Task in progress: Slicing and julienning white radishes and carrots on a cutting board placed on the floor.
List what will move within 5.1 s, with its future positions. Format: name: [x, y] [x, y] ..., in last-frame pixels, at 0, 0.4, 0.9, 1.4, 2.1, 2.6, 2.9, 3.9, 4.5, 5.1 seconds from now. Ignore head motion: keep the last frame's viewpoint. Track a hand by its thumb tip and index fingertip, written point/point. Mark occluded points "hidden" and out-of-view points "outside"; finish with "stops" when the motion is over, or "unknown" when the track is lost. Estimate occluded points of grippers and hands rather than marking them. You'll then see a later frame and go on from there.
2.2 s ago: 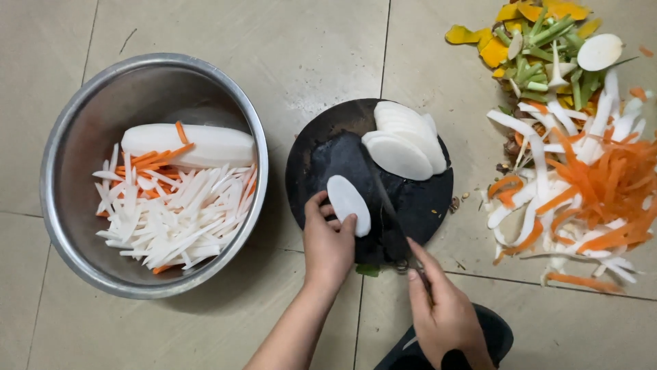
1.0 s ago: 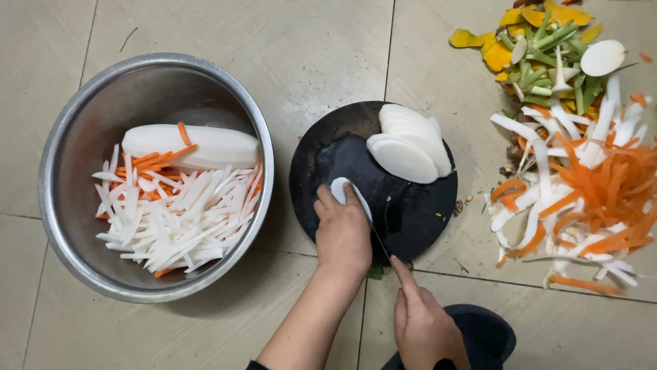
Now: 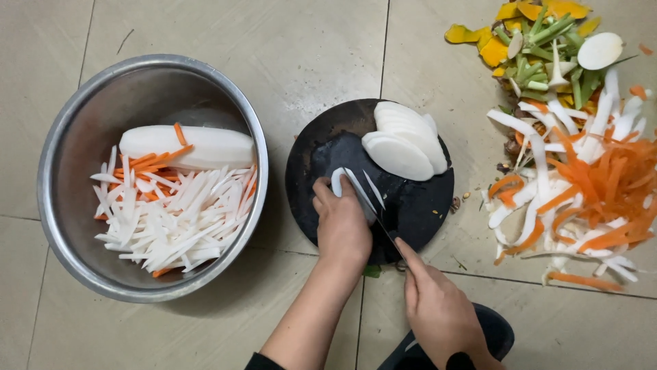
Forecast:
kitchen knife with wooden handle: [382, 224] [384, 228] [376, 217] [382, 225] [369, 202] [373, 221] [366, 208] [359, 202] [371, 218] [359, 203]
right hand: [412, 284]/[402, 244] [413, 291]/[404, 252] [399, 272]/[393, 237] [407, 281]/[399, 242] [397, 261]/[388, 229] [400, 286]/[392, 249] [388, 267]/[382, 233] [380, 257]/[372, 226] [401, 287]/[390, 247] [385, 257]/[378, 222]

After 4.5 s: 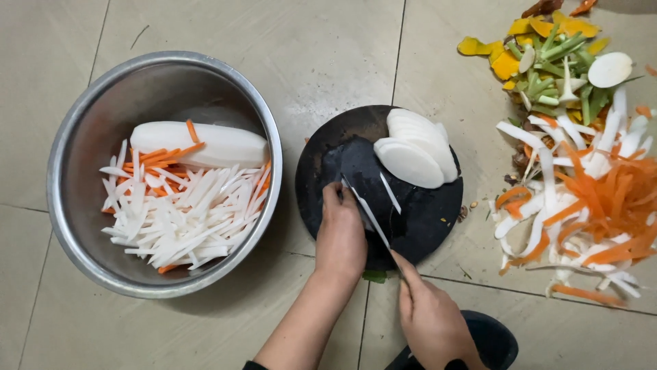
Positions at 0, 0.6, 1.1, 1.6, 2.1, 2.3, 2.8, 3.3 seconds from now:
kitchen knife with wooden handle: [378, 226] [367, 211] [369, 225] [381, 211] [451, 232] [481, 233] [462, 232] [297, 234]
oval white radish slice: [360, 208] [356, 208] [356, 211] [354, 207] [437, 207] [473, 214] [450, 211] [266, 209]
small bunch of thin radish strips: [390, 193] [390, 193] [390, 193] [390, 193] [377, 181] [385, 182] [365, 206] hidden
left hand: [354, 203]/[341, 187] [347, 196]/[344, 194] [350, 203]/[350, 201] [357, 222]/[350, 203] [393, 206]/[359, 176] [382, 205]/[370, 181] [362, 220]/[364, 211] [187, 202]/[135, 145]
right hand: [407, 296]/[396, 256] [392, 265]/[385, 230] [396, 289]/[389, 254] [407, 274]/[407, 250] [471, 289]/[502, 272] [521, 288]/[547, 281] [504, 288]/[519, 277] [340, 283]/[345, 247]

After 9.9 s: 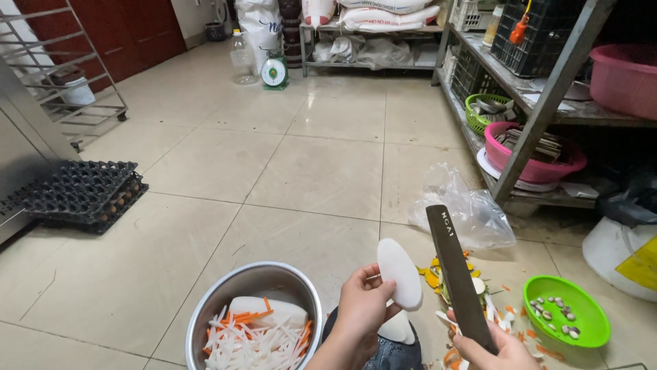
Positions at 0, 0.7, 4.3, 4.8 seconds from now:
kitchen knife with wooden handle: [460, 283] [439, 293] [424, 308] [427, 292]
oval white radish slice: [399, 274] [406, 273] [387, 262] [404, 273]
left hand: [389, 285]/[384, 271] [397, 284]/[394, 274] [378, 275]/[374, 262] [396, 285]/[394, 272]
right hand: [458, 342]/[453, 320] [469, 326]/[449, 328] [458, 355]/[457, 354] [461, 338]/[455, 337]

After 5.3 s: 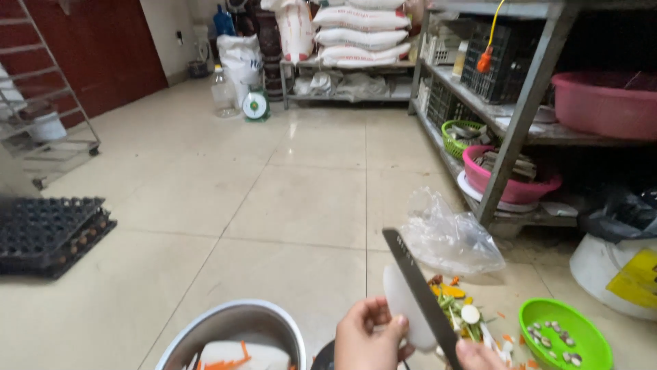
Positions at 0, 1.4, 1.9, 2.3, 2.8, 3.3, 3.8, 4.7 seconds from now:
kitchen knife with wooden handle: [423, 296] [409, 323] [408, 353] outside outside outside outside outside
oval white radish slice: [407, 307] outside [364, 345] [365, 355] [363, 362] [356, 364] stops
left hand: [401, 323]/[391, 308] outside [355, 355]/[347, 338] [360, 367]/[349, 349] outside/[354, 344] [354, 367]/[348, 349] stops
right hand: [464, 353]/[462, 352] outside/[429, 351] outside outside outside outside outside outside

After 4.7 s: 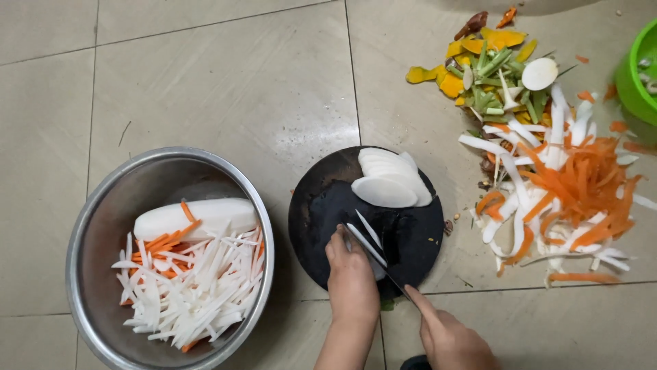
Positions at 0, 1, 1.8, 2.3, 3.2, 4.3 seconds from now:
kitchen knife with wooden handle: [388, 272] [389, 267] [389, 254] [390, 270] stops
left hand: [360, 254]/[345, 230] [359, 257]/[348, 235] [355, 252]/[343, 234] [355, 251]/[345, 236] [352, 250]/[346, 243] [354, 264]/[347, 244]
right hand: [427, 330]/[414, 289] [426, 323]/[413, 286] [425, 311]/[410, 275] [424, 327]/[412, 291] [432, 327]/[418, 295] [427, 336]/[409, 295]

